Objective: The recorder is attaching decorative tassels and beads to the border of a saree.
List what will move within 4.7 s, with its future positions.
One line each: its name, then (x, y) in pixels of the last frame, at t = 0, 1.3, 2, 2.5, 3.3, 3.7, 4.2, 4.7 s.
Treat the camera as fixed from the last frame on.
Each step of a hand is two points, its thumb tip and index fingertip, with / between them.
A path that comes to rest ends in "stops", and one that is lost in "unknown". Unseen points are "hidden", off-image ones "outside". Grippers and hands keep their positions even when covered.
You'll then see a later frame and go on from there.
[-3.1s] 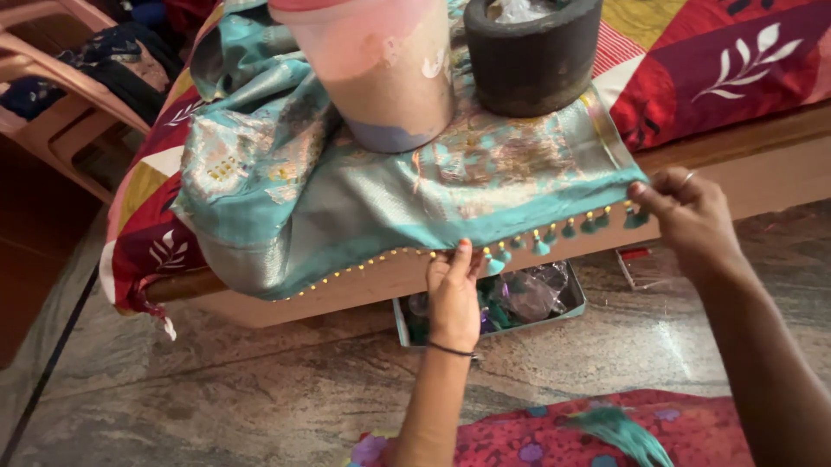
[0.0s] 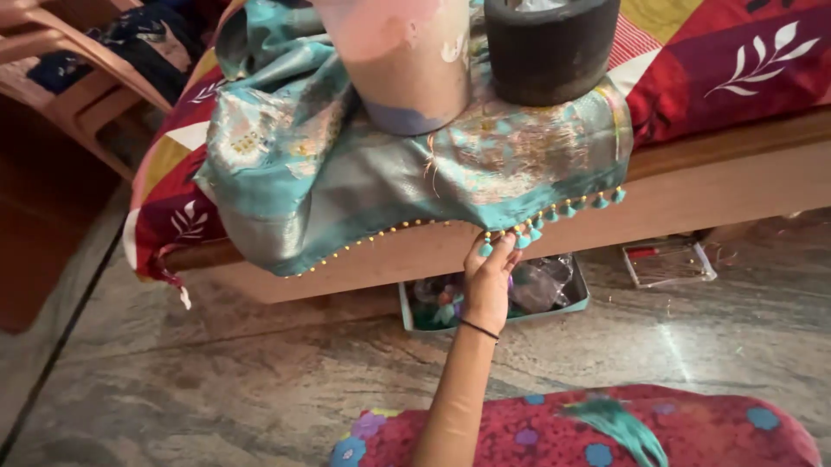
teal brocade saree with beaded border: (409, 165) (435, 142) (435, 142) (435, 142) (417, 137) (421, 146) (424, 138) (421, 131)
teal thread bundle with needle: (621, 425) (621, 425) (617, 409) (615, 400) (610, 374) (564, 314) (502, 287) (513, 256)
left hand: (507, 239)/(510, 229) (560, 293)/(548, 273) unknown

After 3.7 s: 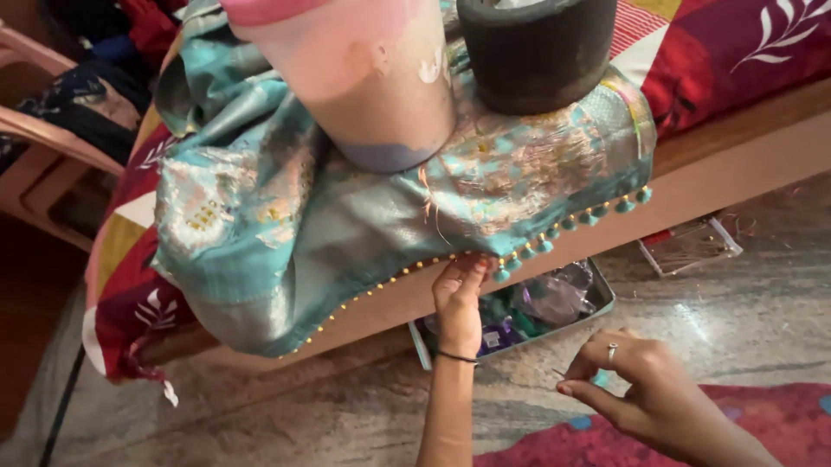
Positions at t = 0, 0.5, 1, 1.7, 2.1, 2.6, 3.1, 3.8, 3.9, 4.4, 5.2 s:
teal brocade saree with beaded border: (396, 201) (399, 196) (395, 197) (400, 196) (401, 196) (401, 196) (400, 198) (384, 215) (383, 221) (378, 239) (390, 270)
teal thread bundle with needle: (601, 380) (528, 361) (532, 320) (537, 268) (536, 268) hidden hidden hidden (491, 350) (536, 385) (534, 405)
left hand: (480, 261)/(484, 255) (486, 287)/(489, 287) (479, 311)/(480, 308) (482, 316)/(481, 318) (483, 316)/(484, 318) (483, 316)/(484, 320) (484, 318)/(485, 322) (487, 339)/(467, 313) (493, 352)/(486, 316) (520, 359)/(521, 338) (495, 357)/(511, 345)
right hand: (566, 388)/(578, 380) (519, 351)/(524, 344) (499, 304)/(494, 295) (506, 304)/(499, 298) (503, 306)/(496, 299) (503, 309)/(496, 302) (506, 308)/(497, 302) (496, 326)/(491, 323) (496, 334)/(493, 328) (522, 343)/(515, 338) (507, 357)/(507, 353)

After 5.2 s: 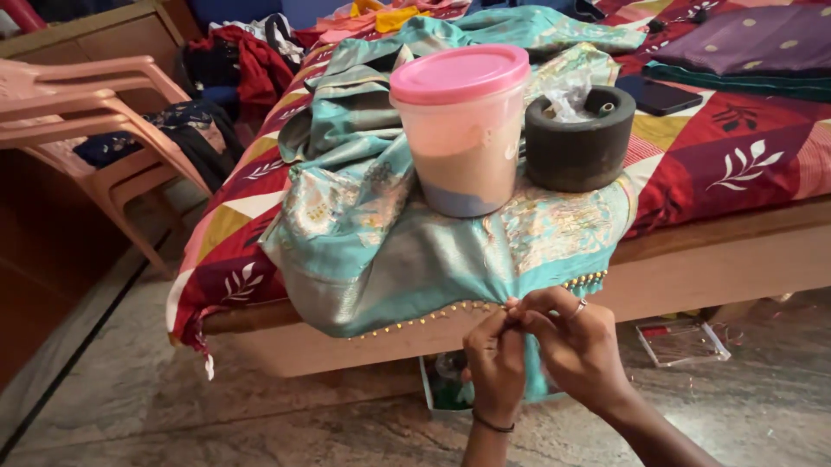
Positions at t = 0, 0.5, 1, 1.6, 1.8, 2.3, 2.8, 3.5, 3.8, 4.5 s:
teal thread bundle with needle: (534, 370) (530, 363) (537, 364) (536, 362) (538, 376) (524, 372) (522, 354) (520, 333) (516, 320) (514, 264)
left hand: (515, 317)/(526, 314) (513, 316)/(524, 316) (521, 312)/(532, 314) (519, 309)/(534, 315) (516, 319)/(531, 318) (507, 314)/(522, 310) (511, 319)/(525, 292) (508, 308)/(523, 322) stops
right hand: (526, 312)/(526, 309) (523, 320)/(519, 313) (529, 308)/(527, 301) (531, 304)/(527, 301) (528, 291)/(526, 284) (517, 306)/(504, 301) (520, 285)/(511, 285) (519, 242)/(513, 244) (521, 230)/(514, 231) (534, 178)/(529, 173)

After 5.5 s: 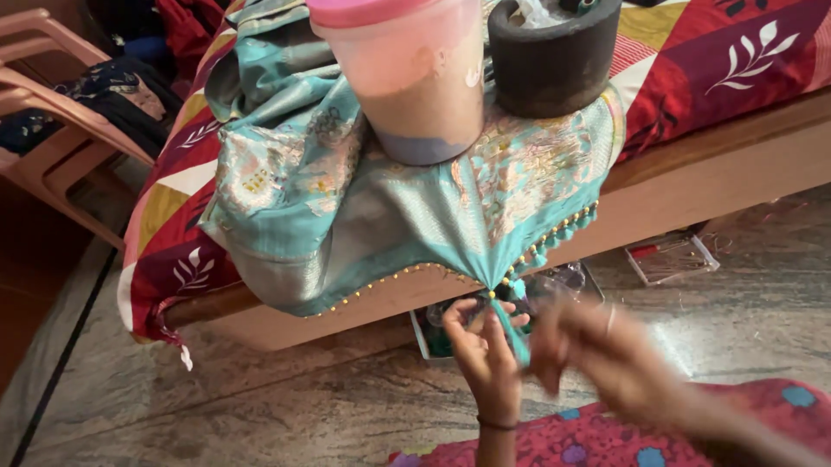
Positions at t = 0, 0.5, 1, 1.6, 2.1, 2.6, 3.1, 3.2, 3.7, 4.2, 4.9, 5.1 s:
teal brocade saree with beaded border: (426, 193) (429, 203) (430, 199) (439, 201) (425, 195) (518, 180) stops
teal thread bundle with needle: (512, 335) (505, 329) (513, 338) (552, 341) (523, 335) (537, 453) outside outside outside outside outside outside
left hand: (490, 311)/(473, 294) (494, 315)/(483, 318) (490, 328)/(475, 307) (512, 307)/(528, 304) (524, 346)/(548, 358) (482, 434)/(476, 423) outside outside outside (691, 463)/(686, 450) outside outside
right hand: (552, 342)/(553, 358) (525, 358)/(511, 384) (506, 317)/(495, 327) (595, 364)/(563, 378) (582, 434)/(572, 420) outside outside outside outside outside outside outside

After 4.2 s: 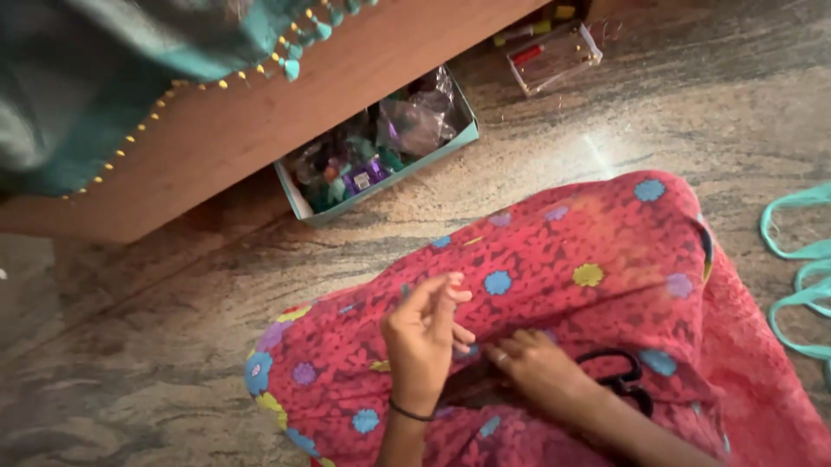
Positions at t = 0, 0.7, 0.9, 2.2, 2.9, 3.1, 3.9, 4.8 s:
teal thread bundle with needle: (461, 348) (724, 128) (726, 174) (602, 247) (594, 249) (603, 248) (596, 250) (586, 262)
brown comb: (474, 376) (794, 217) (798, 218) (680, 201) (652, 223) (677, 174) (644, 189) (674, 205)
left hand: (457, 290)/(462, 278) (700, 105)/(712, 100) (684, 197)/(694, 195) (564, 266)/(571, 262) (574, 276)/(583, 273) (558, 273)/(566, 272) (547, 277)/(554, 272) (534, 277)/(539, 277)
right hand: (504, 380)/(497, 357) (752, 287)/(746, 275) (782, 276)/(773, 281) (635, 245)/(631, 225) (618, 241)/(620, 223) (671, 218)/(675, 212) (646, 231)/(649, 219) (677, 261)/(685, 243)

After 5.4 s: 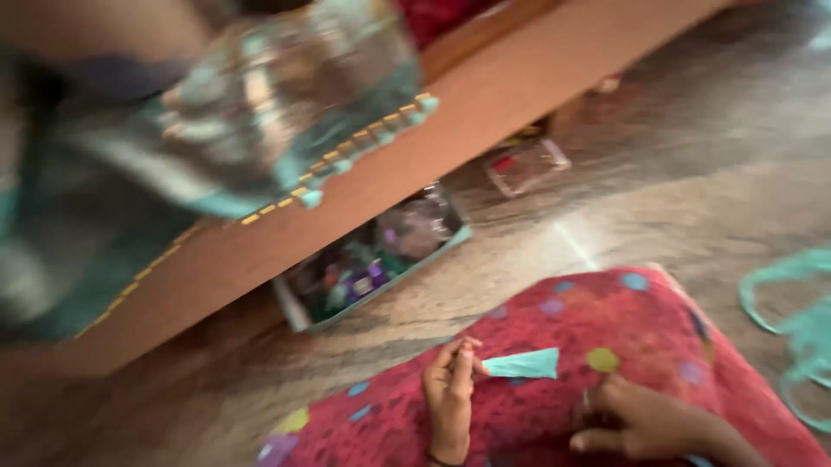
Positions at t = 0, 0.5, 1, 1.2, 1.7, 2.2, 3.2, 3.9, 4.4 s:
teal brocade saree with beaded border: (149, 149) (149, 149) (148, 149) (141, 145) (96, 140) (86, 142) (85, 141) outside outside
teal thread bundle with needle: (525, 365) (410, 374) (368, 282) (339, 262) (325, 262) (324, 266) (328, 268) (283, 233) (321, 341)
left hand: (463, 351)/(475, 346) (387, 337)/(392, 330) (306, 226)/(311, 219) (312, 237)/(316, 236) (299, 249)/(302, 250) (294, 252)/(303, 252) (291, 251)/(298, 249) (284, 258)/(268, 239) (280, 261)/(298, 252)
right hand: (575, 438)/(572, 426) (414, 327)/(408, 322) (355, 251)/(353, 249) (341, 237)/(338, 229) (326, 229)/(315, 223) (322, 232)/(315, 226) (322, 236)/(316, 231) (282, 257)/(267, 246) (237, 268)/(226, 259)

